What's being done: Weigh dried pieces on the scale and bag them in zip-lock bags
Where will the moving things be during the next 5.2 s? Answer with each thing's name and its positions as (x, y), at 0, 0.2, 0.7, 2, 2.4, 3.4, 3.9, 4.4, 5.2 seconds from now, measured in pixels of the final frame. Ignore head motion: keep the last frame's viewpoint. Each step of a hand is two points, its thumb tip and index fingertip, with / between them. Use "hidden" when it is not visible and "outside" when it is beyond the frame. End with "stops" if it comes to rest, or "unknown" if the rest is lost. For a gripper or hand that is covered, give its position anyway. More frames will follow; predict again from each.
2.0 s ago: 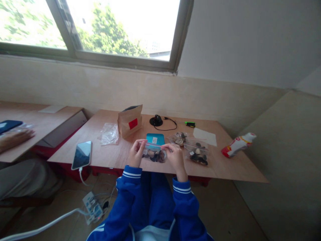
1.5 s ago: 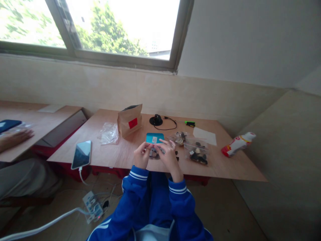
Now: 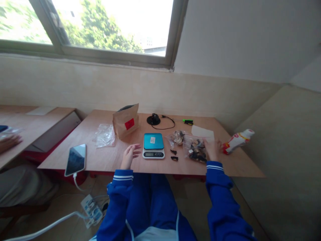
brown paper pouch with red label: (126, 122) (126, 122) (126, 122) (126, 122) (127, 119) (128, 135) (131, 139) (130, 139) (130, 135)
dark dried piece: (174, 152) (174, 152) (169, 147) (152, 140) stops
left hand: (136, 145)/(139, 145) (134, 144)/(137, 146) (128, 147)/(131, 149) (129, 148)/(132, 149) (129, 119)/(126, 107) (131, 144)/(136, 144) (136, 149)/(140, 149) (133, 149)/(131, 143) (130, 139)/(128, 134)
right hand: (204, 136)/(208, 136) (182, 147)/(180, 145) (168, 148)/(163, 143) (166, 148)/(163, 144) (171, 170)/(166, 167) (140, 136)/(134, 137) unknown

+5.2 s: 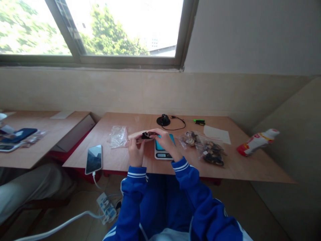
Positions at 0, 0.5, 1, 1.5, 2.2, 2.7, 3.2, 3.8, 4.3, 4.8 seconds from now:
long dark dried piece: (152, 135) (173, 131) (167, 134) (164, 136) (158, 139) stops
small brown dried piece: hidden hidden hidden hidden (172, 155) (164, 162) (166, 147) hidden hidden hidden
left hand: (144, 140)/(142, 135) (142, 135)/(140, 132) (143, 137)/(141, 133) (142, 137)/(140, 134) (142, 134)/(143, 133) (143, 134)/(143, 133) (143, 136)/(143, 134) (145, 143)/(146, 141) (153, 150)/(156, 150) (149, 149)/(149, 147)
right hand: (151, 135)/(147, 132) (172, 132)/(171, 130) (167, 135)/(164, 135) unknown

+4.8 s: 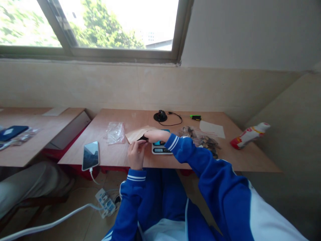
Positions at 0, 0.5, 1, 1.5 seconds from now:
brown and tan dried piece: hidden (162, 137) (156, 141) (155, 139)
left hand: (146, 144)/(145, 142) (141, 136)/(139, 135) stops
right hand: (145, 141)/(145, 141) (163, 140)/(161, 133) (156, 142)/(155, 140) (159, 126)/(153, 126)

